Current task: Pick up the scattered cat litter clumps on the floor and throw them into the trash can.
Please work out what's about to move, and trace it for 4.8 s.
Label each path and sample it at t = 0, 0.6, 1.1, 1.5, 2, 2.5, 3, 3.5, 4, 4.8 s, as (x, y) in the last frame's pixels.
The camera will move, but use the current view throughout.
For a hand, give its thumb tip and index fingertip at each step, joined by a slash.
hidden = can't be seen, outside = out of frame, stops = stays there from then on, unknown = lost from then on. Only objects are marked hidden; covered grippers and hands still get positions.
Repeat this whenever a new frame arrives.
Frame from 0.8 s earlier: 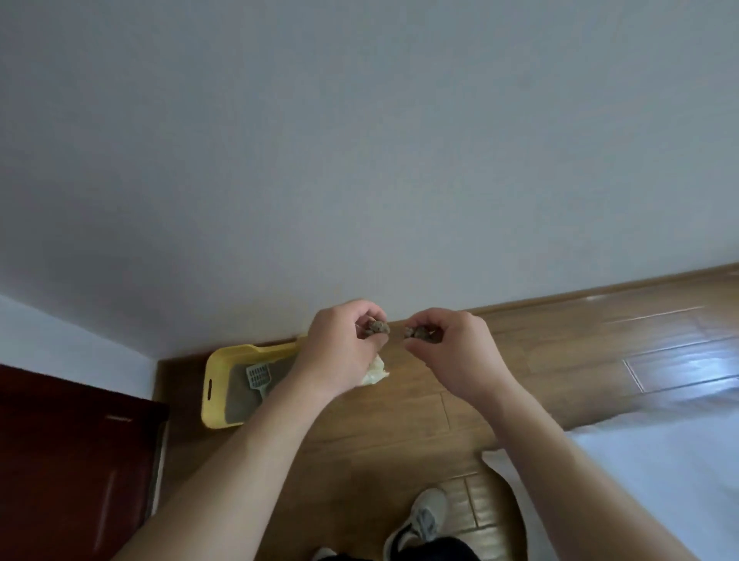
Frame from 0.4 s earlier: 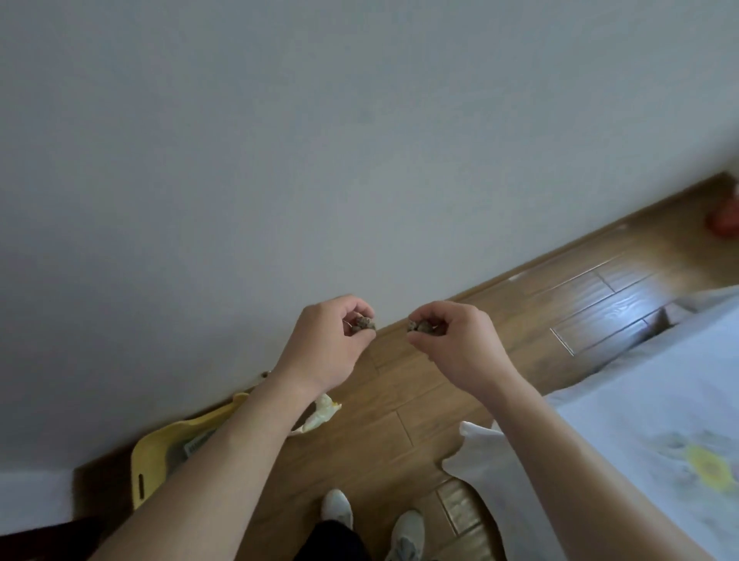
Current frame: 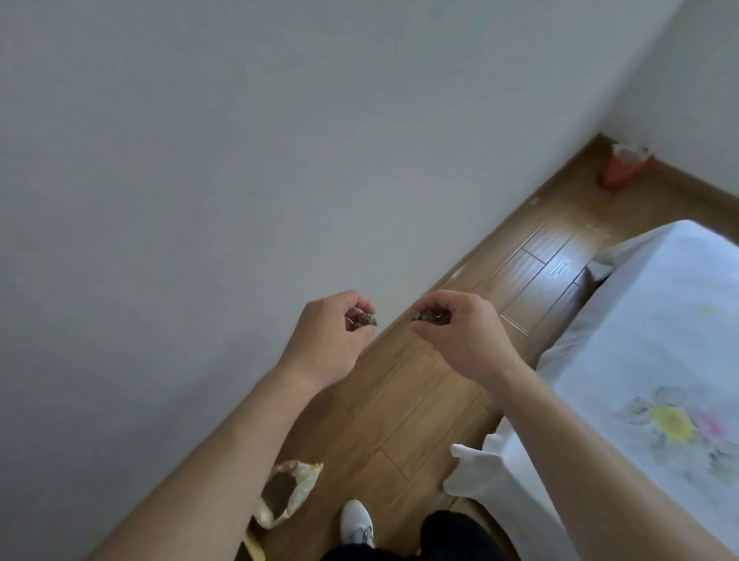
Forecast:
gray-brown cat litter clump: (364, 319) (507, 177) (576, 109) (664, 85) (699, 46) outside outside outside (732, 36) (645, 130)
gray-brown cat litter clump: (427, 316) (558, 189) (620, 121) (708, 98) (738, 55) outside outside outside outside (657, 130)
left hand: (373, 323)/(376, 315) (510, 183)/(517, 178) (580, 117)/(589, 109) (670, 91)/(677, 86) (704, 49)/(710, 44) outside outside outside (732, 39)/(736, 34) (648, 131)/(649, 130)
right hand: (414, 322)/(414, 313) (546, 190)/(547, 183) (607, 121)/(609, 115) (696, 100)/(697, 95) (727, 59)/(730, 52) outside outside outside outside (653, 130)/(651, 130)

